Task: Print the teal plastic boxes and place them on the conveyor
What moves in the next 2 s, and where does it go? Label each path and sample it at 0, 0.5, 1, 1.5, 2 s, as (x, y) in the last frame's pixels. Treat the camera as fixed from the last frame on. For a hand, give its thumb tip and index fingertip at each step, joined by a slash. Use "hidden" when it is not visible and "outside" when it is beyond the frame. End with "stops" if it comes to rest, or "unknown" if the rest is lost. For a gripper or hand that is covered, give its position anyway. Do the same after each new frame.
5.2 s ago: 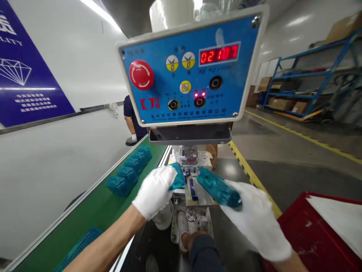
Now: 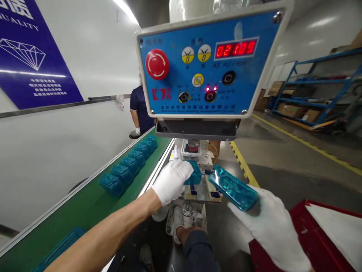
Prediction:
teal plastic box: (233, 189) (177, 190) (138, 190) (109, 191) (109, 191)
teal plastic box: (192, 172) (207, 182) (202, 181) stops
teal plastic box: hidden (68, 253) (68, 253) (67, 247) (70, 219)
left hand: (179, 181)/(188, 172) (218, 181)/(203, 170) (184, 262)/(181, 260) (88, 248)/(83, 232) (66, 235)/(71, 228)

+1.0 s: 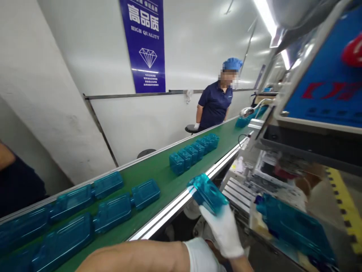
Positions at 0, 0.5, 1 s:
teal plastic box: (197, 182) (171, 168) (171, 168)
teal plastic box: (145, 194) (145, 190) (150, 173)
left hand: outside (153, 200)/(152, 187) (146, 183)/(148, 179)

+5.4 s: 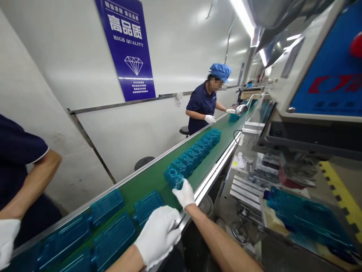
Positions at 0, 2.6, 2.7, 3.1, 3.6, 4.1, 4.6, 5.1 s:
teal plastic box: (175, 178) (187, 164) stops
teal plastic box: (303, 216) (174, 180) (172, 178) (180, 172) stops
teal plastic box: (149, 207) (149, 207) (149, 207) (149, 207) (303, 212) outside (245, 213) (175, 182)
teal plastic box: hidden (120, 196) (120, 196) (152, 182) (185, 166) (323, 220) (304, 215) (304, 215)
left hand: (175, 236)/(177, 225) (152, 201)/(152, 195) (146, 198)/(144, 192) unknown
right hand: (175, 190)/(176, 182) (175, 193)/(177, 184) (173, 191)/(175, 181) (214, 226)/(211, 218) (315, 228)/(305, 208) outside unknown

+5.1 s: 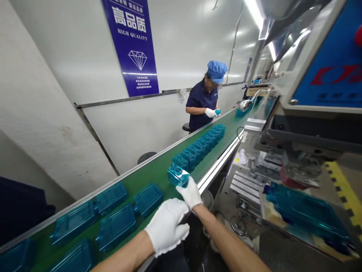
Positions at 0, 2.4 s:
teal plastic box: (178, 175) (179, 164)
teal plastic box: (305, 213) (177, 175)

